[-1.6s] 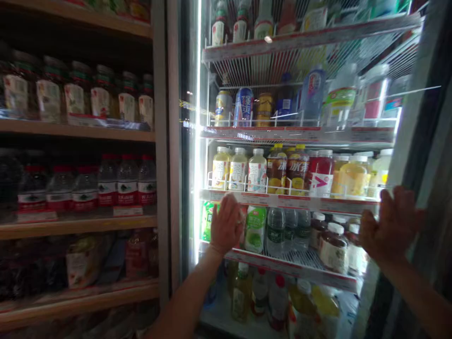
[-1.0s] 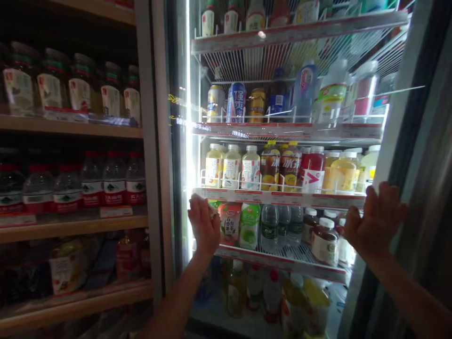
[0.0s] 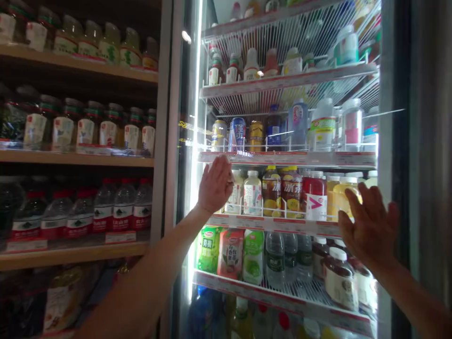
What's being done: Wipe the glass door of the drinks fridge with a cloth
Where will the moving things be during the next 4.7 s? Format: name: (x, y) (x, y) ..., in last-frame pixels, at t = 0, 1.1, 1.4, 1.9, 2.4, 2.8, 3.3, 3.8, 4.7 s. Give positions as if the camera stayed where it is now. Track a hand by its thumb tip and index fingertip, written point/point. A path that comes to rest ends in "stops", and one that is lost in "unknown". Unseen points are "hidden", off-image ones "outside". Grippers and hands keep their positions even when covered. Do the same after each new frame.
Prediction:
small pale cloth: (229, 173) (240, 135) (237, 130) (237, 134) (236, 139) (225, 146) (250, 159) (274, 193) (210, 205)
left hand: (230, 181)/(229, 162) (236, 145)/(236, 128) (239, 135)/(233, 118) (276, 156)/(281, 137) (250, 147)/(242, 128) (241, 157)/(232, 139) (258, 178)/(255, 156) (268, 208)/(275, 188) (226, 218)/(220, 199)
right hand: (337, 209)/(342, 186) (339, 211)/(344, 188) (339, 208)/(347, 185) (324, 161)/(330, 139) (330, 163)/(335, 141) (329, 163)/(329, 145) (327, 164)/(328, 146) (324, 184)/(327, 163) (327, 203)/(331, 180)

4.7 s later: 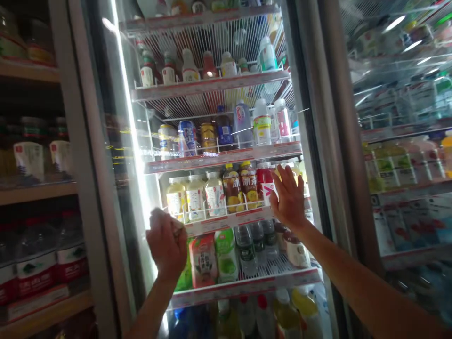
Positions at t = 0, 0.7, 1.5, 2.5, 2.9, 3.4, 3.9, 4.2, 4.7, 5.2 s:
small pale cloth: (165, 221) (142, 236) (140, 243) (210, 188) (228, 183) (207, 157) (239, 141) (279, 127) (233, 153) (293, 150)
left hand: (187, 230)/(175, 212) (170, 237)/(153, 223) (170, 245)/(155, 227) (216, 203)/(214, 183) (235, 192)/(228, 168) (196, 209)/(181, 189) (198, 208)/(183, 189) stops
right hand: (273, 191)/(272, 171) (274, 193)/(272, 174) (275, 195)/(272, 175) (275, 195)/(272, 177) (263, 196)/(260, 175) (209, 183)/(203, 165) (250, 161)/(244, 142) (270, 152)/(270, 129) (248, 168)/(242, 146) (277, 173)/(279, 151)

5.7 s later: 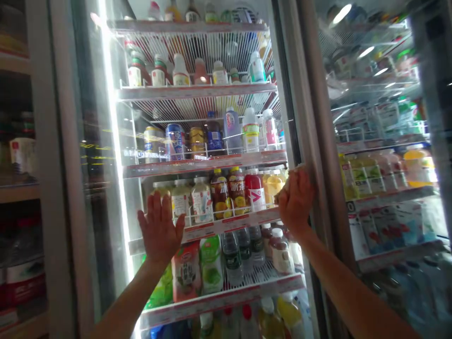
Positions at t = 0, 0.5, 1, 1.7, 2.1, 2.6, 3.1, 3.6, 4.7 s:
small pale cloth: (297, 174) (275, 184) (234, 216) (234, 229) (267, 235) (259, 244) (296, 254) (265, 252) (171, 325)
left hand: (181, 214)/(164, 195) (182, 229)/(170, 211) unknown
right hand: (272, 193)/(280, 172) (265, 209)/(270, 188) (246, 235)/(242, 214) (241, 251)/(237, 231) (269, 255)/(269, 234) (270, 265)/(266, 246) (290, 282)/(290, 266) (276, 286)/(260, 274) outside

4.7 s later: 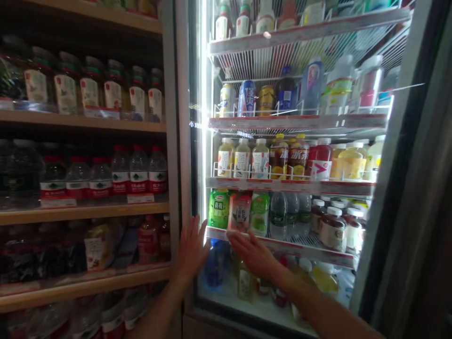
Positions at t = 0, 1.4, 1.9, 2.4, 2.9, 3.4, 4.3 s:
small pale cloth: (232, 234) (205, 190) (230, 191) (272, 178) (286, 201) (382, 173) (408, 125)
left hand: (206, 237)/(206, 221) (177, 226)/(176, 210) (200, 208)/(199, 192) (228, 198)/(224, 183) (229, 199)/(225, 182) (229, 198)/(224, 181) (246, 158)/(239, 139)
right hand: (243, 252)/(231, 242) (215, 211)/(201, 200) (241, 204)/(227, 193) (275, 206)/(265, 189) (299, 211)/(288, 196) (360, 209)/(373, 190) (379, 147)/(397, 118)

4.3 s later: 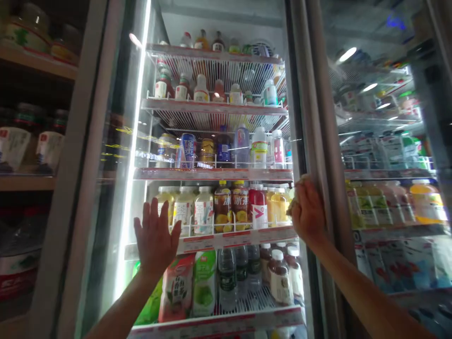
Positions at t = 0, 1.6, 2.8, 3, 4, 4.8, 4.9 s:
small pale cloth: (301, 186) hidden (226, 102) (174, 95) (129, 103) (185, 108) (123, 108)
left hand: (178, 221)/(166, 201) (175, 167)/(164, 151) (236, 123)/(233, 107) (195, 115)/(189, 94) (168, 118)/(165, 101) (191, 129)/(192, 116) (166, 123)/(164, 109)

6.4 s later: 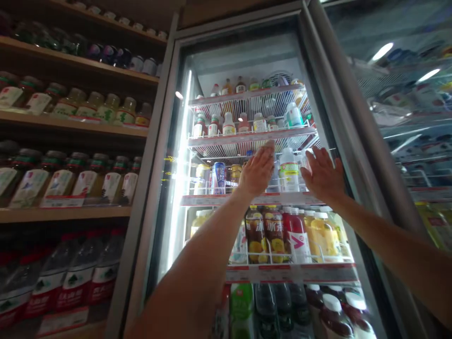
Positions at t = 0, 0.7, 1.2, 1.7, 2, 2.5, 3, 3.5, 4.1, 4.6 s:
small pale cloth: (268, 147) (206, 152) (249, 154) (226, 155) (246, 159) (235, 160) (198, 165) (174, 175) (239, 175) (183, 184)
left hand: (259, 163)/(262, 154) (223, 166)/(221, 153) (242, 171)/(243, 159) (228, 174)/(228, 161) (240, 178)/(239, 164) (245, 183)/(245, 169) (220, 180)/(216, 167) (195, 186)/(189, 174) (236, 199)/(239, 183) (206, 205)/(203, 186)
right hand: (301, 167)/(304, 151) (300, 167)/(306, 152) (299, 171)/(303, 154) (299, 173)/(302, 156) (299, 173)/(302, 156) (279, 183)/(278, 165) (281, 181)/(280, 165) (282, 182)/(282, 165) (284, 182)/(282, 166) (285, 186)/(284, 170)

